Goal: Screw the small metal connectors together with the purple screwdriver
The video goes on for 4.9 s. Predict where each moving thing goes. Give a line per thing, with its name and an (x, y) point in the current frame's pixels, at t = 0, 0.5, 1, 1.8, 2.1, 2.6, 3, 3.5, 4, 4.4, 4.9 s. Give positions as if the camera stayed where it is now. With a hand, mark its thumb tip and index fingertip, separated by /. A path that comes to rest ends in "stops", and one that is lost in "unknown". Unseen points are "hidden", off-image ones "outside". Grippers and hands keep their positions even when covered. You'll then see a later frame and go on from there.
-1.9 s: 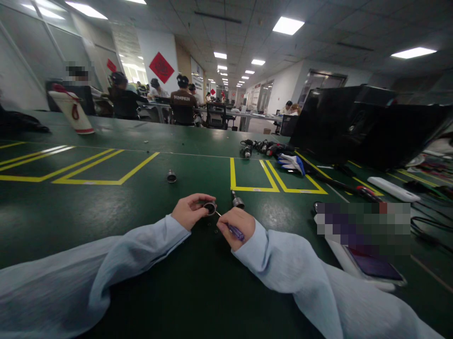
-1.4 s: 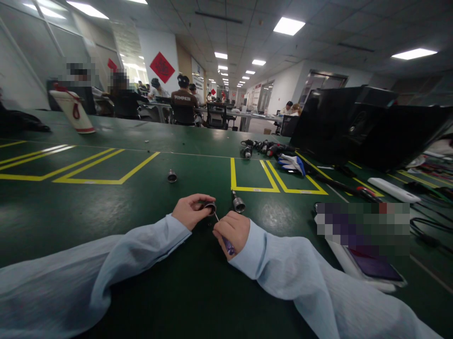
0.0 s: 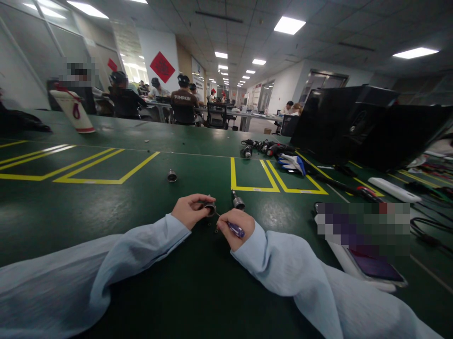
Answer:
purple screwdriver: (233, 227) (243, 217) (244, 215) (246, 210) (243, 213) (246, 212) (237, 212) (240, 217) (232, 224) (229, 229) (229, 232)
small metal connector: (210, 210) (208, 209) (209, 208) (219, 221) (214, 212) (207, 203) (207, 203) (206, 202) (208, 204) stops
left hand: (213, 211)/(213, 201) (213, 208)/(212, 201) (212, 208)/(212, 200) (222, 222)/(223, 211) (217, 213)/(216, 203) (209, 204)/(209, 196) (209, 205)/(210, 195) (208, 204)/(209, 194) (211, 206)/(211, 195) stops
right hand: (220, 224)/(218, 231) (227, 208)/(234, 229) (226, 207)/(233, 226) (231, 205)/(238, 223) (225, 208)/(233, 226) (233, 204)/(238, 221) (221, 209)/(227, 225) (226, 210)/(226, 225) (219, 220)/(213, 224) (216, 224)/(212, 228) (216, 226)/(212, 229)

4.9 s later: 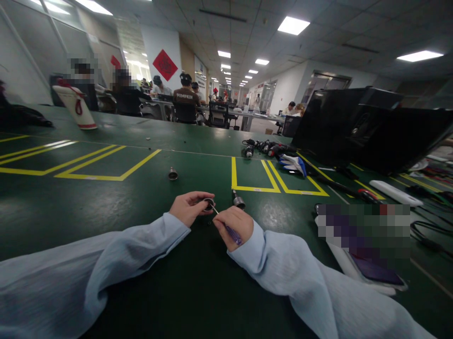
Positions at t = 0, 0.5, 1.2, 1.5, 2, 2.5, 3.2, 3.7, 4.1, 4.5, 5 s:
purple screwdriver: (230, 231) (229, 232) (233, 227) (231, 230) (231, 229) (233, 225) (242, 206) (240, 213) (232, 221) (228, 234) (226, 238)
right hand: (217, 225)/(213, 227) (217, 224)/(213, 228) (219, 219)/(215, 222) (219, 222)/(214, 225) (220, 223)/(215, 225) (219, 219)/(214, 224) (228, 200)/(224, 204) (225, 205)/(220, 208) (220, 215)/(214, 216) (219, 223)/(213, 226) (217, 228)/(211, 229)

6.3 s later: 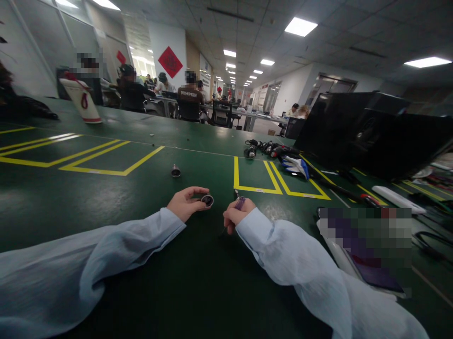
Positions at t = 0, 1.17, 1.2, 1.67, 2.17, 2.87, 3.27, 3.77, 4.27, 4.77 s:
purple screwdriver: hidden (231, 230) (231, 231) (232, 231) (225, 237) (244, 201) (245, 200) (246, 193) (262, 181) (253, 188)
small metal connector: (207, 201) (208, 206) (208, 206) (205, 205) (165, 171) (170, 170) (170, 170) (170, 170) (170, 170) (189, 193)
small metal connector: (237, 195) (237, 195) (237, 195) (237, 195) (237, 195) (240, 200) (237, 201) (238, 192) (258, 180) (259, 181)
left hand: (209, 205)/(208, 192) (213, 205)/(214, 197) (213, 205)/(214, 198) (210, 203)/(212, 197) (167, 172)/(167, 161) (203, 283)/(223, 250) (180, 173)/(176, 159) (174, 164)/(170, 152) (179, 176)/(176, 173) (200, 204)/(190, 194)

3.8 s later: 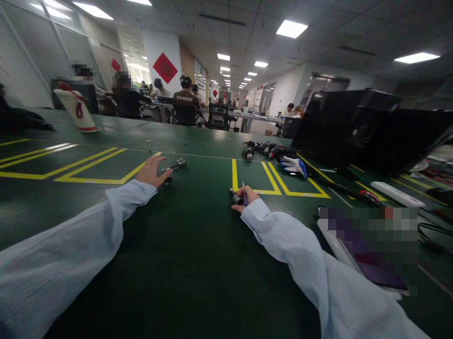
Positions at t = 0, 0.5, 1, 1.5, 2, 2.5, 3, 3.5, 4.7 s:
purple screwdriver: (245, 197) (260, 183) (251, 192) (221, 226) (225, 214) (224, 214) (224, 216) (224, 219) (223, 212)
small metal connector: (167, 179) (167, 178) (186, 200) (192, 217) (192, 219) (193, 219) (194, 220) (195, 219) (190, 216)
small metal connector: (236, 197) (256, 183) stops
left hand: (171, 170)/(166, 158) (176, 182)/(173, 179) (199, 211)/(188, 201) (204, 223)/(198, 222) (205, 226)/(196, 223) (206, 228)/(195, 224) (204, 226)/(197, 224) stops
right hand: (233, 207)/(239, 196) (252, 189)/(258, 184) (244, 182)/(236, 189) (210, 225)/(203, 227) (212, 215)/(210, 216) (213, 215)/(212, 215) (211, 219)/(210, 219) (210, 219)/(209, 220) (214, 214)/(213, 215)

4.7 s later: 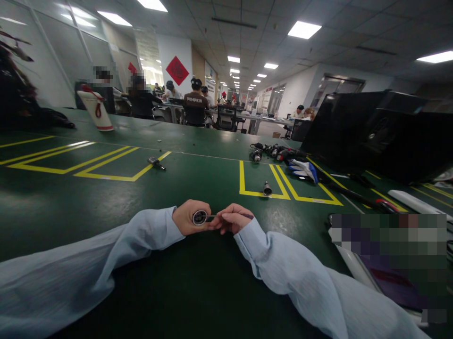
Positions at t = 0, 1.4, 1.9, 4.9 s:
purple screwdriver: (233, 216) (231, 226) (233, 217) (272, 195)
left hand: (214, 226)/(206, 224) (212, 225)/(206, 223) (212, 221)/(205, 220) (162, 159)/(156, 161)
right hand: (223, 216)/(222, 218) (215, 224)/(212, 226) (220, 218)/(219, 218) (266, 194)/(266, 189)

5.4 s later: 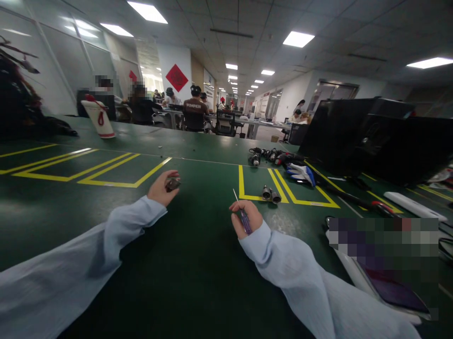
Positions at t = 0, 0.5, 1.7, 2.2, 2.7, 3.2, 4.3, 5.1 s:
purple screwdriver: (243, 217) (239, 211) (230, 220) (231, 228) (234, 222) (228, 222) (229, 226) (222, 236)
small metal connector: (172, 184) (196, 201) (206, 223) (203, 225) (205, 225) (205, 224) (199, 214) (196, 214)
left hand: (179, 189)/(177, 173) (201, 207)/(206, 197) (214, 228)/(208, 227) (212, 230)/(207, 229) (215, 230)/(209, 229) (215, 230)/(209, 229) (209, 218)/(203, 219) (207, 217)/(201, 219)
right hand: (236, 218)/(234, 213) (230, 204)/(222, 209) (225, 218)/(222, 221) (221, 226)/(217, 233) (224, 220)/(222, 225) (226, 218)/(224, 222) (218, 221)/(213, 227) (210, 232)/(206, 236)

